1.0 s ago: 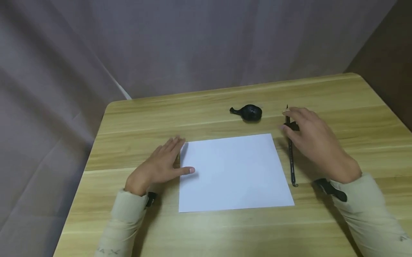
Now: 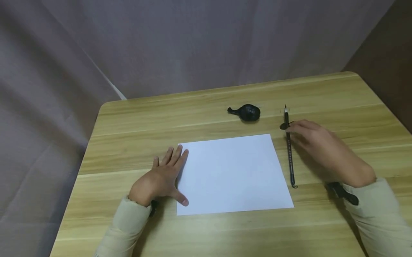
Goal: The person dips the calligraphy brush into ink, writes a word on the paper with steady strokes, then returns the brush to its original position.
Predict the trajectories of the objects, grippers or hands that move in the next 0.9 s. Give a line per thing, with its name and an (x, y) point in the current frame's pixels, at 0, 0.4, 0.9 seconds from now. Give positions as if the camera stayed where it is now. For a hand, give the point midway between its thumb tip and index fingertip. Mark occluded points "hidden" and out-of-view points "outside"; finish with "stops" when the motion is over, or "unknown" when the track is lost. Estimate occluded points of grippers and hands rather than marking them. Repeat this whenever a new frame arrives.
right hand: (295, 135) (295, 145) (297, 147)

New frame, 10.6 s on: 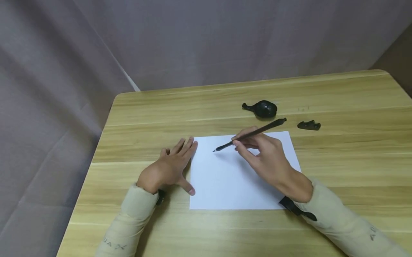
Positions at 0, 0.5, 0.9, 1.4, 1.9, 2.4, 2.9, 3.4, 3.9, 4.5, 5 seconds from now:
black calligraphy brush: (251, 134) (249, 139) (250, 138) (251, 139) (251, 142) (251, 155) (253, 152) (253, 141) (253, 143) (257, 155) (258, 154)
right hand: (241, 141) (240, 145) (240, 143) (242, 144) (242, 148) (239, 162) (241, 158) (242, 148) (243, 150) (246, 161) (247, 160)

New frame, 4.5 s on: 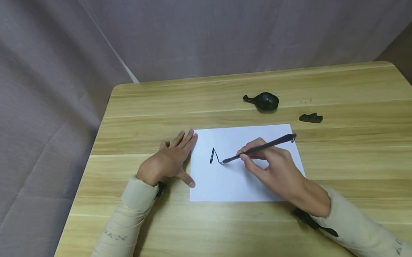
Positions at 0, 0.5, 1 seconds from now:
black calligraphy brush: (258, 148) (259, 147) (260, 136)
right hand: (247, 155) (248, 153) (250, 143)

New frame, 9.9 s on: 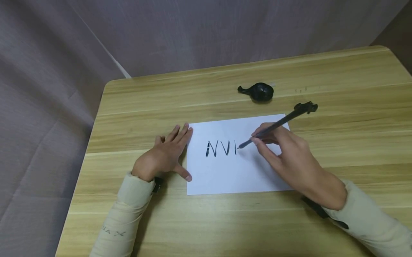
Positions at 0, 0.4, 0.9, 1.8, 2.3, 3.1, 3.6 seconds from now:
black calligraphy brush: (274, 127) (282, 121) (289, 118) (281, 123) (277, 129) (283, 127) (282, 122)
right hand: (261, 136) (266, 131) (273, 127) (267, 130) (265, 137) (270, 134) (269, 131)

